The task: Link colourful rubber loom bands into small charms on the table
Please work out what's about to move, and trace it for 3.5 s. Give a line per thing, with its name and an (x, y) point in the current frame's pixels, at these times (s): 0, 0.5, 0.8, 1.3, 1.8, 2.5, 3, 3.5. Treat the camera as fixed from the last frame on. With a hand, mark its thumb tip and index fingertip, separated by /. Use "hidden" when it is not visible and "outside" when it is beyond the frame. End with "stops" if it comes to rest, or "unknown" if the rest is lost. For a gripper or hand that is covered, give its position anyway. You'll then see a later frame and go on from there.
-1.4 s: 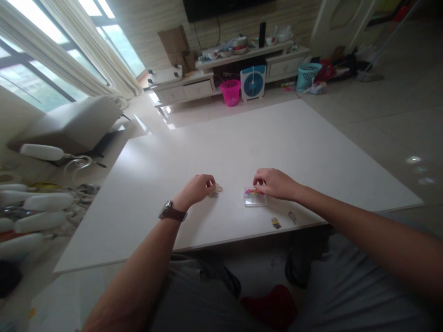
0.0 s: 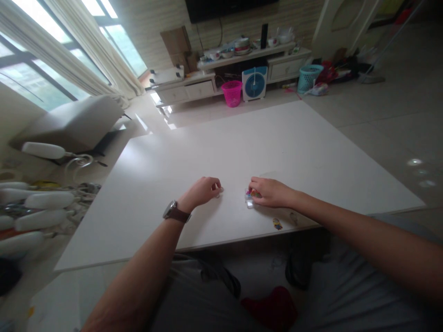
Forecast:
pale rubber loom band: hidden hidden hidden (244, 191) (220, 188) hidden hidden hidden
left hand: (223, 189)/(221, 193) (222, 190)/(222, 193) (222, 190)/(222, 193) (246, 195)/(244, 192) (217, 186)/(218, 188) (222, 186)/(224, 187) (250, 208)/(251, 194) (252, 208)/(253, 195)
right hand: (254, 196)/(253, 195) (253, 198)/(252, 197) (252, 196)/(253, 197) (245, 192)/(248, 194) (255, 184)/(255, 182) (268, 186)/(266, 186) (271, 199)/(265, 196) (270, 204)/(259, 199)

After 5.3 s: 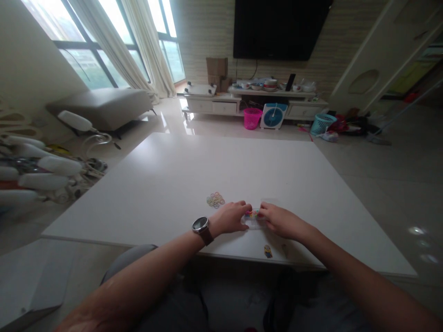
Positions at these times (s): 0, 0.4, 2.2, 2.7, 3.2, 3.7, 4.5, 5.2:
left hand: (248, 227)/(250, 215) (248, 228)/(250, 215) (223, 209)/(229, 211) (240, 217)/(245, 215) (246, 221)/(250, 218) (244, 222)/(250, 218) (242, 220)/(250, 217) (249, 217)/(248, 217)

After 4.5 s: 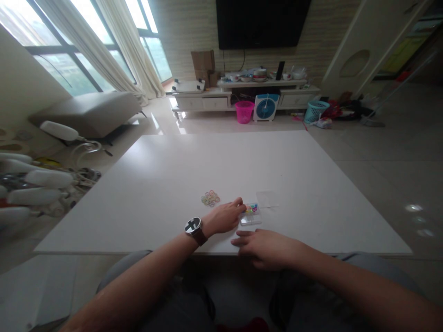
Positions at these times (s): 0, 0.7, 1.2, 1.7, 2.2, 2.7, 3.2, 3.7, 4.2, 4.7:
left hand: (238, 216)/(245, 213) (244, 212)/(243, 213) (215, 201)/(219, 204) (214, 209)/(219, 208) (217, 210)/(222, 210) (218, 211)/(225, 208) (219, 213)/(221, 209) (219, 211)/(224, 212) stops

